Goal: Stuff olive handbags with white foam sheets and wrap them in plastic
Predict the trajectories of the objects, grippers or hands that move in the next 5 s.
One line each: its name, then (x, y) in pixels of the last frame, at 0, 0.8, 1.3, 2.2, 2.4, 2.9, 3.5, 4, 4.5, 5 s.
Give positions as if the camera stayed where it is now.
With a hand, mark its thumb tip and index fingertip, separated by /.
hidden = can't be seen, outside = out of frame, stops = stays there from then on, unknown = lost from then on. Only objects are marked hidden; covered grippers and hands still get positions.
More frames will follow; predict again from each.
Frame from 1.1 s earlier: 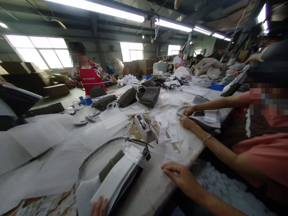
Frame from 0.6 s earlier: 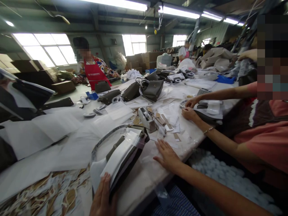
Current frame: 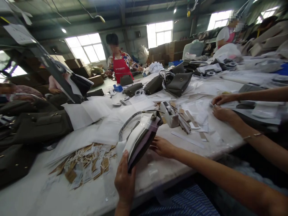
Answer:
olive handbag wrapped in white foam: (139, 137) (161, 157) (162, 156) (163, 156) (164, 156) (164, 156) (164, 155) stops
left hand: (132, 163)/(126, 153) (146, 181)/(153, 171) (149, 180)/(156, 172) (151, 181)/(152, 170) (147, 179)/(148, 168) (151, 180)/(151, 167) (156, 185)/(151, 166) (151, 178)/(153, 166) stops
right hand: (149, 151)/(144, 147) (148, 138)/(148, 135) (139, 131)/(141, 132) (155, 176)/(149, 177) (157, 182)/(150, 183) (161, 192)/(153, 183) (158, 173)/(148, 164) (168, 194)/(156, 193) (157, 203)/(153, 205) outside

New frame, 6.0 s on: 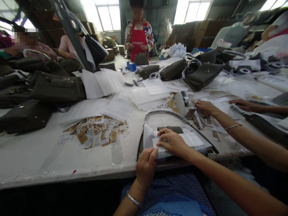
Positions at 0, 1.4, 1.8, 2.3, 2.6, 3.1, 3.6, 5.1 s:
piece of clear tape: hidden hidden (196, 117) (197, 112) (206, 111) (183, 126) (156, 143) hidden
left hand: (155, 156)/(159, 150) (149, 157)/(158, 148) (149, 156)/(159, 147) (150, 156)/(158, 147) (149, 157)/(159, 147) (152, 156)/(159, 147) (157, 155)/(159, 148) (157, 155)/(161, 150)
right hand: (158, 143)/(160, 144) (189, 96)/(188, 98) (197, 115)/(197, 118) (196, 113)/(196, 116) (205, 115)/(204, 117) (181, 148)/(180, 149) (161, 145)/(160, 144) (156, 133)/(156, 128)

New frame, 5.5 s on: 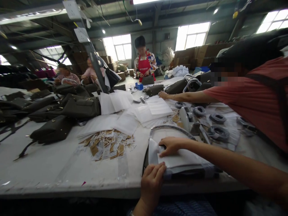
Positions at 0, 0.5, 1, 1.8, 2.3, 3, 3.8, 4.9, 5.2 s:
olive handbag wrapped in white foam: (179, 160) (177, 159) (181, 160) (178, 159) (174, 152) (181, 151) (181, 164) (181, 154) (178, 152)
coiled strap in plastic wrap: (218, 133) (218, 133) (218, 133) (218, 133) (218, 133) (220, 132) (173, 130) (158, 125) (162, 125)
white and tan paper strip: hidden hidden hidden hidden hidden hidden hidden (210, 144) (199, 143)
left hand: (163, 173)/(167, 167) (160, 174)/(168, 167) (149, 154)/(151, 149) (162, 142)/(162, 136) (140, 131)/(143, 129) (156, 134)/(160, 134) (180, 127)/(173, 123) (164, 114)/(157, 110) (167, 115)/(158, 109)
right hand: (159, 153)/(159, 145) (157, 146)/(161, 149) (202, 147)/(198, 142) (203, 152)/(199, 144) (203, 148)/(203, 135) (218, 135)/(217, 133) (181, 133)/(171, 129) (202, 144)/(199, 141) (208, 153)/(206, 154)

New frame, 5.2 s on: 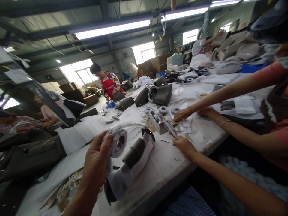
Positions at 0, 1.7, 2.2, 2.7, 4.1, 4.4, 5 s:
olive handbag wrapped in white foam: (133, 162) hidden hidden (124, 186) (136, 155) (132, 168) (132, 154)
coiled strap in plastic wrap: (117, 143) hidden hidden (117, 171) (122, 162) (118, 161) (114, 151)
white and tan paper strip: (167, 139) hidden hidden hidden (122, 152) (126, 150) (120, 147)
left hand: (111, 135)/(110, 130) (127, 159)/(123, 143) unknown

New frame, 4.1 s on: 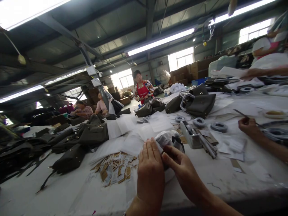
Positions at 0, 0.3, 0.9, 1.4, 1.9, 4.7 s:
olive handbag wrapped in white foam: (170, 156) (168, 165) (167, 153) (165, 151) (164, 149) (171, 146)
coiled strap in plastic wrap: (161, 155) (159, 153) (155, 146) (154, 145) (153, 145) (158, 155)
left hand: (152, 159)/(154, 141) (163, 153)/(160, 142) (159, 145)/(152, 139) unknown
right hand: (161, 154)/(159, 148) (166, 151)/(161, 147) (194, 130)/(193, 131) (192, 124)/(191, 130) unknown

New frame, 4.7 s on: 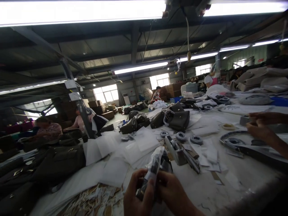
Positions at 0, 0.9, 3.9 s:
olive handbag wrapped in white foam: (160, 168) (160, 174) hidden
coiled strap in plastic wrap: (147, 181) (153, 188) hidden
white and tan paper strip: (150, 176) (157, 183) hidden
left hand: (152, 177)/(147, 173) (158, 185)/(155, 182) unknown
right hand: (151, 182)/(147, 183) (160, 180)/(152, 181) (182, 212)/(177, 213)

